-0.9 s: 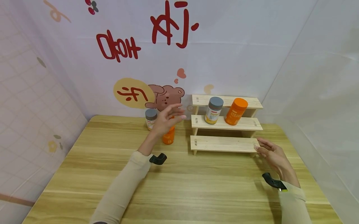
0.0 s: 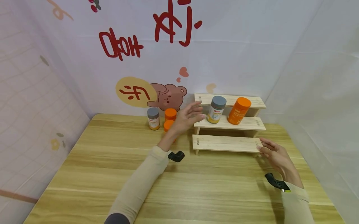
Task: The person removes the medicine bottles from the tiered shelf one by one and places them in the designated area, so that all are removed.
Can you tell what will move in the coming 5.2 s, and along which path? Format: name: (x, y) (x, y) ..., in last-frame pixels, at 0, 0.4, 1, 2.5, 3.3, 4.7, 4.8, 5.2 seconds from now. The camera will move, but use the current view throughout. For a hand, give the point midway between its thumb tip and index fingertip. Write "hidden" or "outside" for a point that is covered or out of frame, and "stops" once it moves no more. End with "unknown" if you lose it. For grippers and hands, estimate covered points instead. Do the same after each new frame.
white medicine bottle with gray cap: (216, 110) (216, 110) (217, 110) (208, 114) (190, 115) (154, 115) (153, 116) (152, 122)
left hand: (202, 109) (211, 109) (219, 105) (211, 110) (190, 110) (153, 109) (152, 110) (151, 118)

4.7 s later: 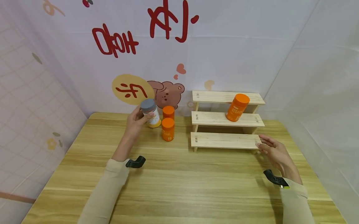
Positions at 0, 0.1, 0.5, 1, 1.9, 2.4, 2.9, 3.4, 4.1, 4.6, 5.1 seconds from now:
white medicine bottle with gray cap: (150, 114) (149, 115) (148, 120) (149, 127) stops
left hand: (150, 107) (149, 109) (148, 116) (148, 123) (145, 124) (141, 113) (148, 105) (166, 104) (195, 103) (213, 104) (227, 104)

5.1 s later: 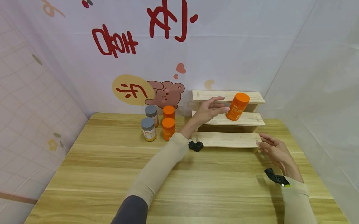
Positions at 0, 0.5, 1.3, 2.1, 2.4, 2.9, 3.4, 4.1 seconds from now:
orange medicine bottle: (238, 107) (238, 107) (240, 109) (232, 113) (225, 115) (206, 118) (190, 124) (179, 138)
left hand: (227, 103) (239, 103) (244, 105) (235, 108) (228, 111) (207, 114) (191, 122) (180, 136)

